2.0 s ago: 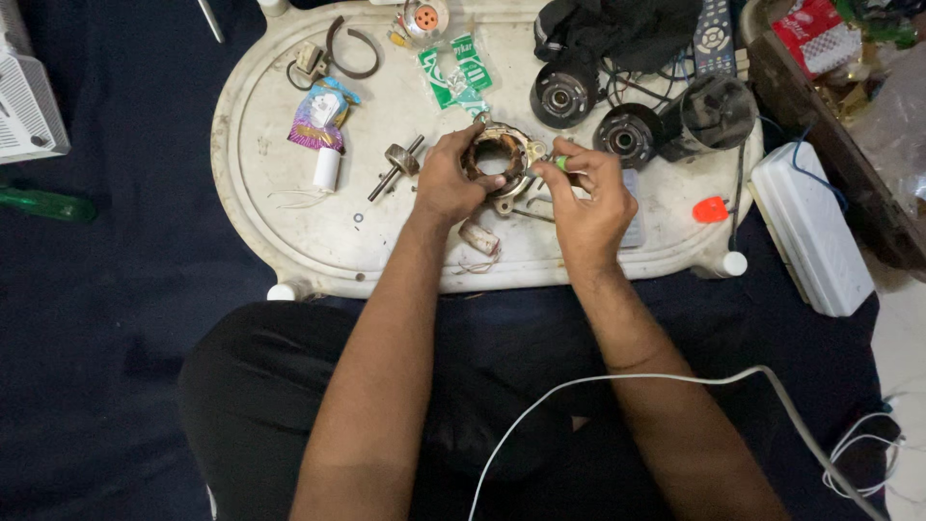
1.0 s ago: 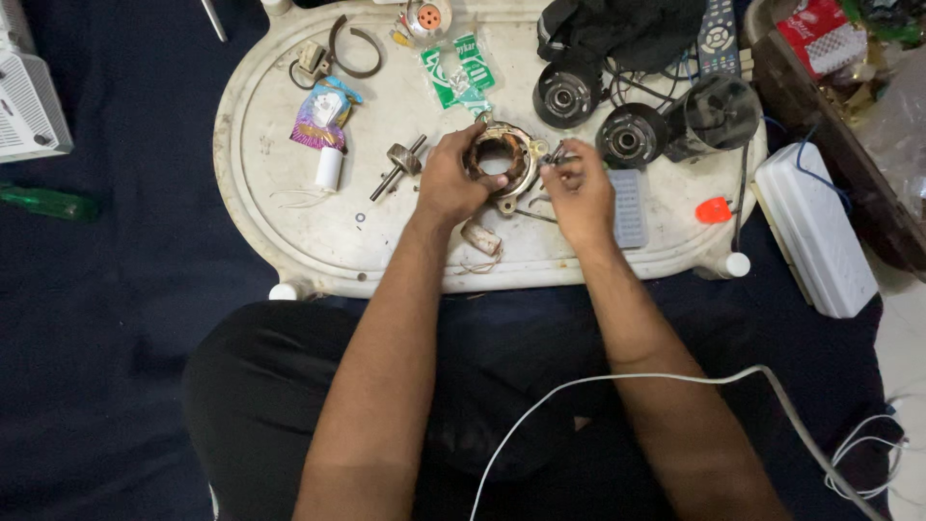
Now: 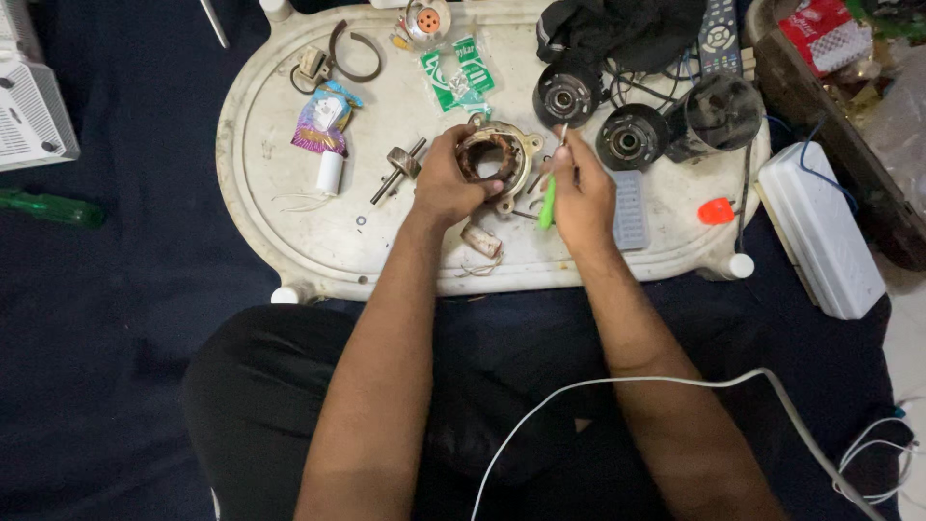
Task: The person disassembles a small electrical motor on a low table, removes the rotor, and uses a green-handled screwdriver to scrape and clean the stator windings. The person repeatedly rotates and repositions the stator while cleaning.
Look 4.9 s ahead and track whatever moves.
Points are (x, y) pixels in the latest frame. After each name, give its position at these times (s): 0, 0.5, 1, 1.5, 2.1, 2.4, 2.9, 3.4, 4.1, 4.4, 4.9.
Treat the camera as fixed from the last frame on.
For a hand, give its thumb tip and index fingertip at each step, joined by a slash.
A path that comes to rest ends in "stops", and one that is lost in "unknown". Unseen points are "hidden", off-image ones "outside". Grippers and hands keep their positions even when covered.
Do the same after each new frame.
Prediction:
green-handled screwdriver: (551, 188) (553, 180) (564, 181) (564, 180) (565, 180) (564, 180) (566, 173) (563, 152) (555, 151) (549, 154) (542, 152)
right hand: (557, 148)/(558, 125) (549, 181)/(565, 135) (556, 188)/(555, 170) (558, 184)/(562, 170) (556, 183)/(562, 170) (556, 183)/(561, 172) (556, 180)/(567, 150) (551, 163)/(576, 116) (545, 161)/(560, 118) (552, 150)/(575, 109) (551, 151)/(559, 125)

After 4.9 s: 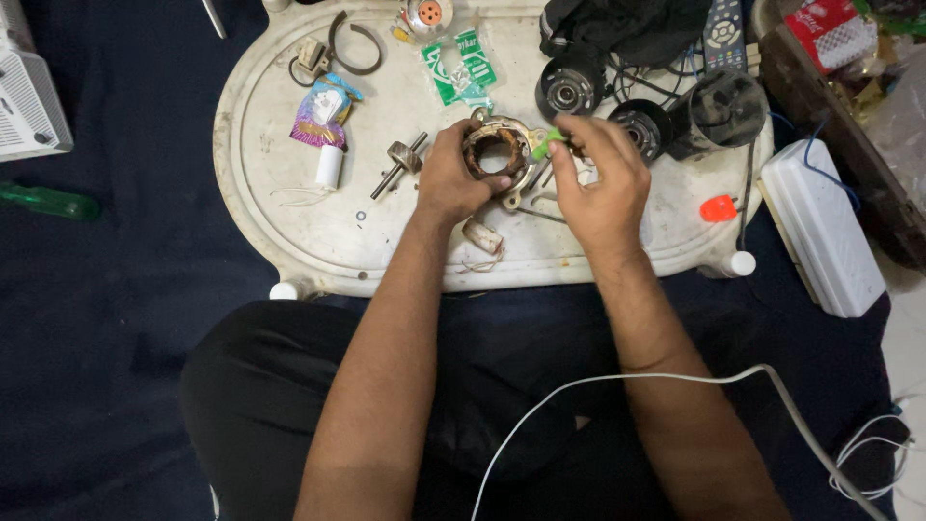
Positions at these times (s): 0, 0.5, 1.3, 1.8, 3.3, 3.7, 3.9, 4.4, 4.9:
green-handled screwdriver: (546, 146) (547, 147) (554, 144) (549, 144) (548, 147) (551, 147) (552, 146) (579, 141) (551, 197)
right hand: (555, 145)/(564, 118) (562, 145)/(567, 111) (566, 140)/(575, 113) (572, 141)/(569, 119) (560, 149)/(552, 107) (549, 146)/(566, 122) (566, 146)/(569, 100) (599, 133)/(616, 95) (522, 171)/(525, 162)

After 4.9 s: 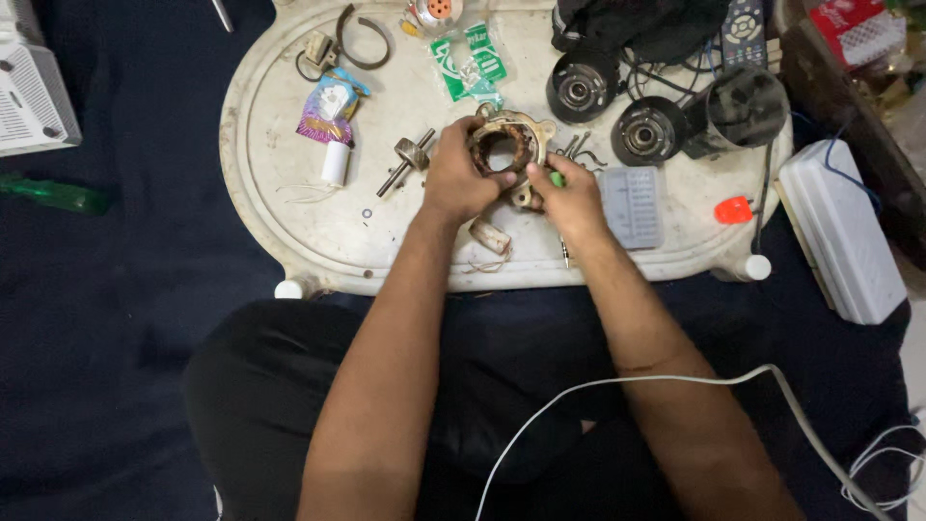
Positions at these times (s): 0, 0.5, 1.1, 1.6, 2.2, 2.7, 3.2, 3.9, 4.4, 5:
round metal motor stator with copper windings: (505, 149) (531, 149) (544, 156) (545, 158) (541, 161) (520, 160) (520, 157) (514, 157) (500, 159) (501, 165)
green-handled screwdriver: (558, 195) (601, 165) (602, 163) (604, 164) (601, 164) (579, 165) (584, 166) (577, 175) (562, 186) (573, 204)
left hand: (515, 177)/(476, 117) (529, 135)/(508, 117) (529, 128)/(515, 133) (519, 135)/(520, 139) (509, 137)/(516, 136) (517, 158)/(504, 116) (524, 167)/(496, 129) (519, 167)/(492, 133) (473, 161)/(484, 126) (480, 140)/(487, 123)
right hand: (529, 169)/(532, 160) (564, 139)/(569, 121) (575, 132)/(575, 131) (575, 131)/(574, 133) (566, 138)/(569, 128) (549, 163)/(545, 143) (541, 166)/(549, 131) (537, 165)/(540, 136) (525, 180)/(525, 160) (544, 157)/(545, 142)

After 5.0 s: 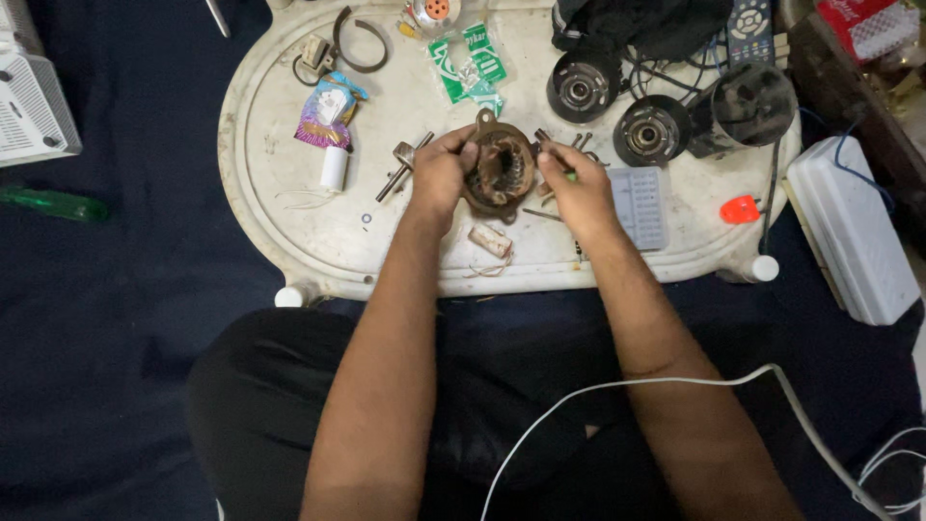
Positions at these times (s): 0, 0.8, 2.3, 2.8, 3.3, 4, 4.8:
round metal motor stator with copper windings: (498, 168) (507, 171) (503, 176) (507, 179) (514, 183) (526, 186) (529, 186)
green-handled screwdriver: (572, 207) (576, 190) (577, 189) (574, 181) (600, 175) (574, 150) (577, 144)
left hand: (476, 143)/(483, 125) (494, 144)/(487, 130) (493, 172)/(484, 136) (498, 176)/(491, 135) (496, 179)/(495, 140) (510, 185)/(506, 143) (516, 185)/(513, 144)
right hand: (541, 160)/(542, 145) (550, 153)/(545, 157) (548, 166)/(543, 164) (537, 160)/(539, 152) (625, 130)/(635, 96) (592, 122)/(588, 107) (553, 143)/(578, 118)

